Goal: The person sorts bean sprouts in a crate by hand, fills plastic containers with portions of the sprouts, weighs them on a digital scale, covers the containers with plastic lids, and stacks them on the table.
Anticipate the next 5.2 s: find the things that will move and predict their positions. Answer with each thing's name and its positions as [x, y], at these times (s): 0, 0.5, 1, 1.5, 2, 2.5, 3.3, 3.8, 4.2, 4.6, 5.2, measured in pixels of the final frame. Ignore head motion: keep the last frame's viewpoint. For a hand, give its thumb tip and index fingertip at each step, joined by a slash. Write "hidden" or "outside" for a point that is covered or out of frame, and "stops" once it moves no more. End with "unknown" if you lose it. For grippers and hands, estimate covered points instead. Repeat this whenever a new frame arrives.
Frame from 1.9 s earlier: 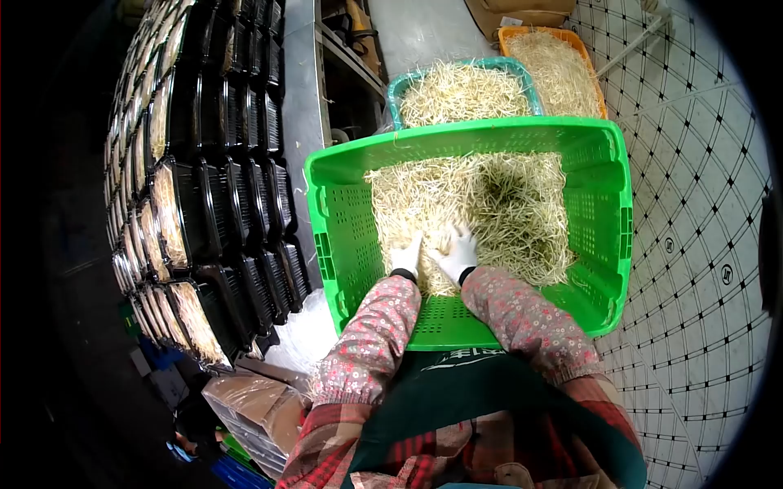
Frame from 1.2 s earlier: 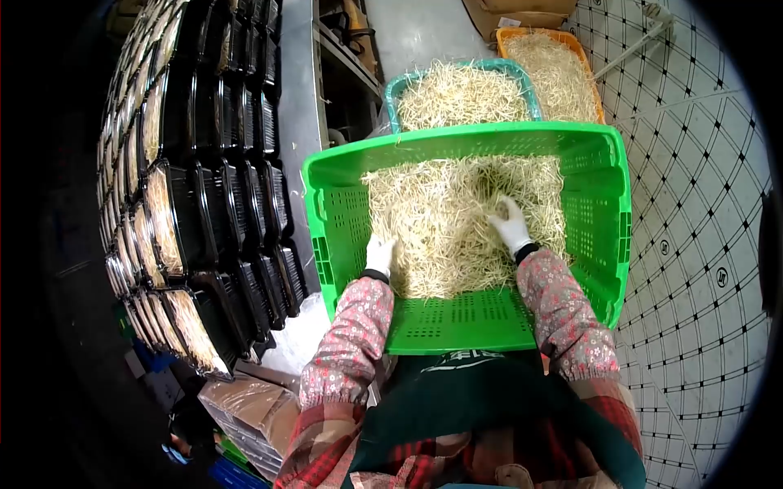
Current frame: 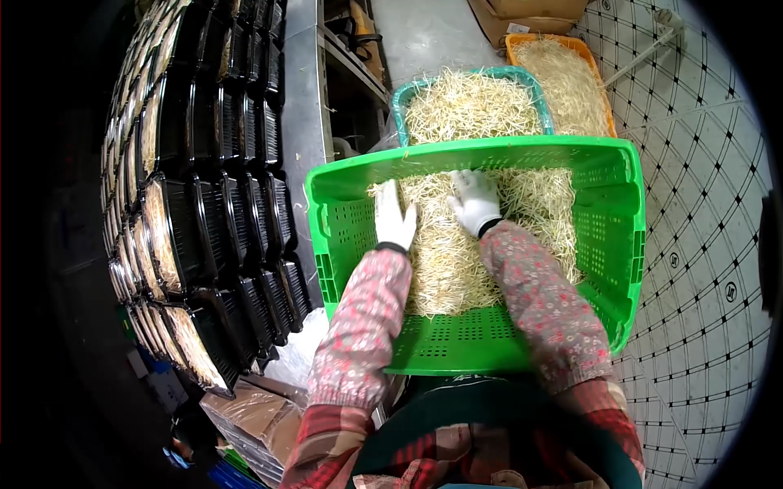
left hand: [414, 204]/[391, 180] [419, 216]/[412, 196] [467, 257]/[459, 245] [499, 277]/[501, 260] [518, 298]/[529, 266] [537, 258]/[536, 222] [490, 234]/[494, 206] [483, 260]/[492, 241] [498, 240]/[503, 211] [484, 224]/[485, 203] [467, 233]/[461, 206]
right hand: [451, 198]/[455, 176] [455, 202]/[451, 185] [506, 230]/[502, 222] [531, 259]/[523, 243] [538, 276]/[538, 249] [550, 252]/[549, 222] [546, 221]/[555, 195] [519, 260]/[518, 245] [521, 200]/[529, 180] [544, 225]/[543, 210] [510, 234]/[514, 206]

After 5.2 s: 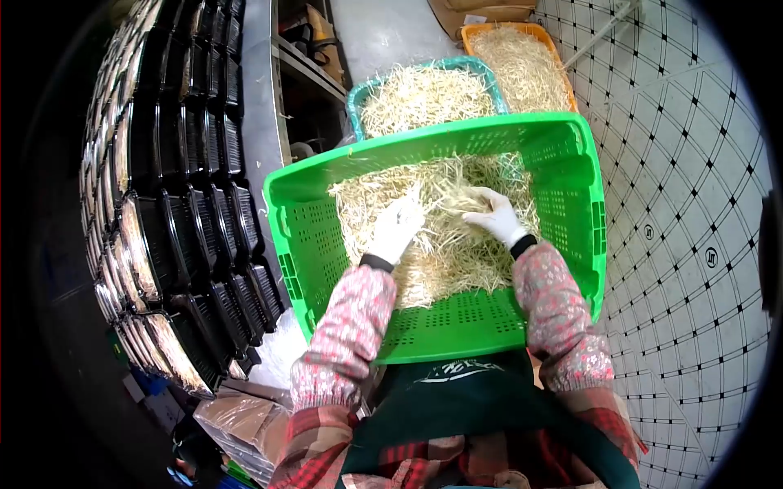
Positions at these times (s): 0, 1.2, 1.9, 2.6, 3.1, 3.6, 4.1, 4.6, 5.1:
handful of bean sprouts: hidden hidden hidden hidden hidden hidden hidden [387, 282] [391, 255]
left hand: [422, 222]/[414, 196] [389, 231]/[369, 206] [396, 274]/[383, 232] [388, 289]/[377, 259] [391, 281]/[381, 233] [400, 247]/[390, 224] [375, 267]/[348, 245] [373, 268]/[374, 266] [310, 384]/[314, 365]
right hand: [463, 218]/[466, 191] [401, 220]/[404, 196] [422, 268]/[402, 222] [439, 223]/[439, 200] [428, 242]/[428, 190] [456, 231]/[444, 216] [415, 227]/[415, 185] [398, 295]/[383, 239] [391, 281]/[388, 220]

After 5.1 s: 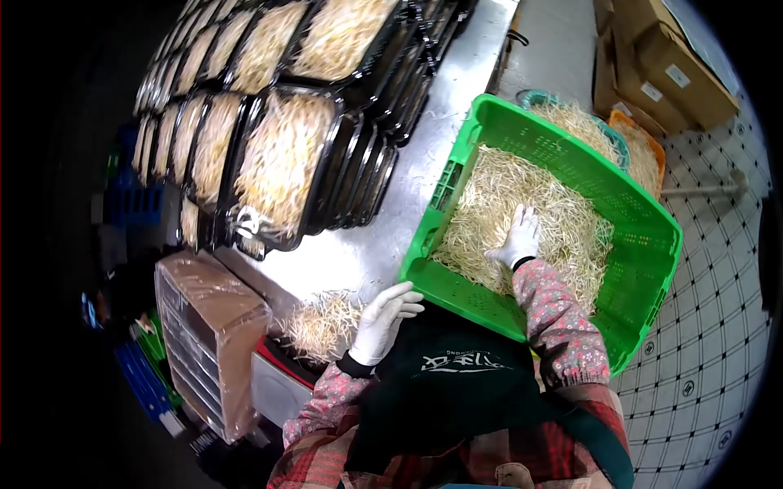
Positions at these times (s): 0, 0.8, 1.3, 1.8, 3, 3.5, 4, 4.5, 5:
black plastic container: hidden hidden outside outside [267, 421] [274, 404] stops
handful of bean sprouts: [508, 232] [547, 241] hidden hidden [273, 402] [280, 392] stops
left hand: [398, 301]/[408, 284] [337, 404]/[323, 396] outside outside [273, 430]/[252, 430] [262, 427]/[250, 419] [278, 421]/[251, 412] [277, 411]/[256, 404] [276, 418]/[254, 409]
right hand: [491, 253]/[527, 204] [540, 253]/[546, 222] [471, 262]/[479, 223] [352, 326]/[348, 285] [279, 423]/[260, 414] [249, 425]/[233, 413] [279, 416]/[245, 405] [249, 387]/[249, 380] [301, 344]/[296, 334]

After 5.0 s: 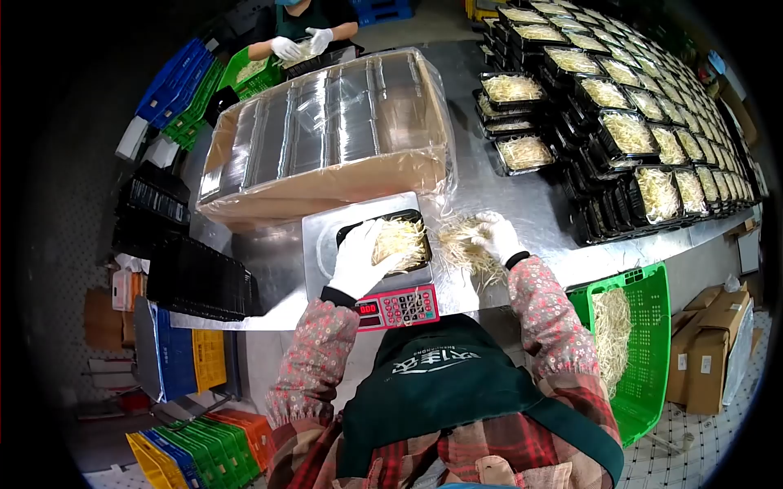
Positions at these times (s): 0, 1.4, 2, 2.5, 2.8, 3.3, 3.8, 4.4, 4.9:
clear plastic lid: hidden hidden hidden hidden [403, 133] [406, 158] [325, 232] [327, 259] [310, 272]
left hand: [395, 258]/[377, 224] [399, 256]/[386, 224] [391, 243]/[387, 227] [392, 248]/[381, 222] [317, 231]/[319, 216] [292, 241]/[299, 221] [327, 233]/[286, 212] [324, 255]/[295, 239] [309, 271]/[293, 259]
right hand: [475, 240]/[478, 230] [423, 233]/[426, 228] [374, 253]/[388, 213] [410, 147]/[416, 146] [411, 125]/[413, 127] [403, 143]/[403, 139] [340, 233]/[337, 223] [346, 257]/[341, 251] [329, 274]/[322, 271]

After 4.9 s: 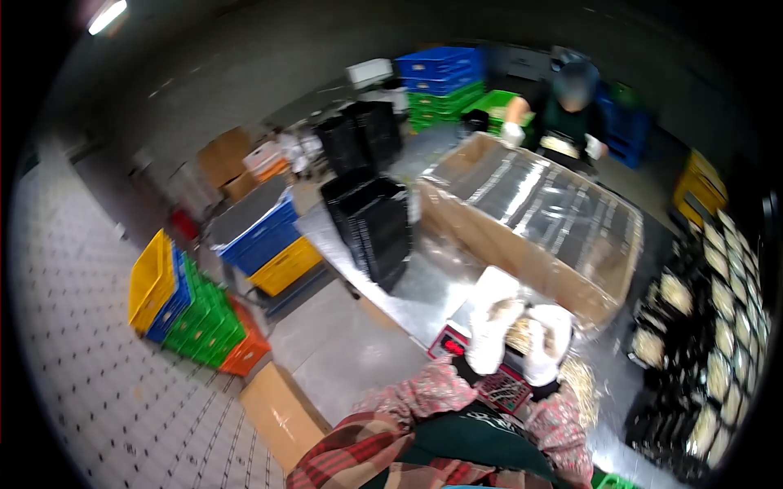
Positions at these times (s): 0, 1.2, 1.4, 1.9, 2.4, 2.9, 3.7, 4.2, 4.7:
black plastic container: [522, 336] [522, 336] [522, 336] [522, 336] [522, 336] [522, 336] [532, 338] [535, 328] [534, 320]
handful of bean sprouts: [521, 335] [521, 335] [521, 335] [521, 335] [521, 335] [521, 335] [531, 338] [534, 328] [522, 318]
clear plastic lid: [520, 312] [522, 301] [520, 296] [506, 302] [532, 313] [535, 333] [533, 336] [536, 327] [534, 319]
left hand: [518, 310]/[513, 293] [516, 324]/[513, 320] [511, 324]/[508, 320] [461, 286]/[463, 283] [487, 288]/[493, 289] [522, 297]/[520, 289] [511, 305]/[510, 302] [500, 333]/[497, 330] [522, 333]/[526, 348]
right hand: [532, 324]/[532, 318] [525, 330]/[528, 325] [538, 324]/[538, 322] [585, 276]/[587, 271] [571, 298]/[568, 282] [570, 325]/[574, 319] [570, 342]/[570, 346] [556, 358]/[559, 362] [526, 301]/[544, 284]

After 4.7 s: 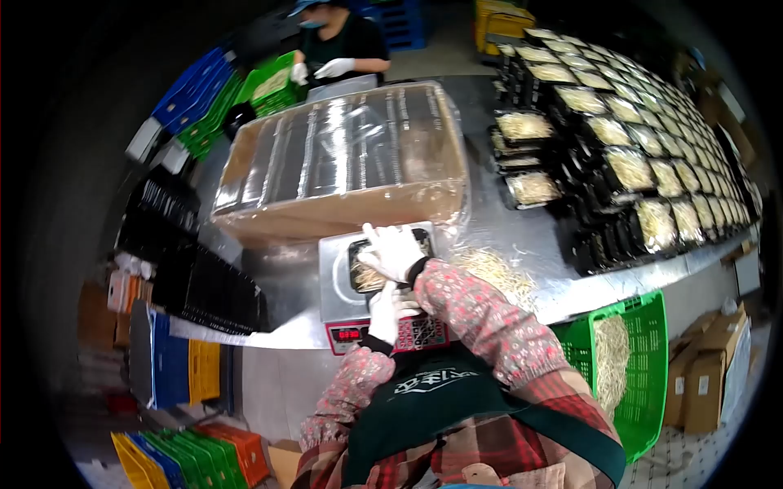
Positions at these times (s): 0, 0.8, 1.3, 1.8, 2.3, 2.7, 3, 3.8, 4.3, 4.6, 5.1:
green plastic crate: [615, 364] [615, 364] [615, 364] [615, 364] [615, 364] [615, 364] [615, 364] [624, 380] [609, 380] stops
black plastic container: [389, 260] [539, 177] [537, 176] [537, 176] [537, 176] [537, 176] [537, 176] [537, 176] [537, 176] [537, 176] hidden
handful of bean sprouts: [377, 267] [540, 175] [537, 175] [537, 175] [537, 175] [537, 175] [537, 175] [537, 175] [537, 175] [537, 175] hidden
clear plastic lid: [389, 259] [539, 175] [537, 175] [537, 175] [537, 175] [537, 175] [537, 175] [537, 175] [537, 175] [537, 175] hidden
black plastic container: [175, 271] [175, 271] [175, 271] [171, 281] [438, 198] [517, 257] [511, 251] stops
left hand: [388, 280]/[405, 287] [379, 278]/[388, 280] [201, 302]/[170, 303] [188, 299]/[188, 301] [424, 247]/[421, 240] [505, 279]/[514, 266] [584, 325]/[593, 303] [598, 350]/[596, 346] [605, 352]/[611, 342] [576, 354]/[593, 342] [559, 350]/[572, 347]
right hand: [364, 253]/[370, 224] [546, 183]/[550, 189] [530, 204]/[522, 201] [517, 230]/[518, 237] [526, 304]/[523, 302] [568, 400]/[573, 393] [609, 426]/[618, 424] [600, 417]/[601, 413] [609, 419]/[612, 415] [608, 409]/[619, 408] [583, 383]/[594, 366]

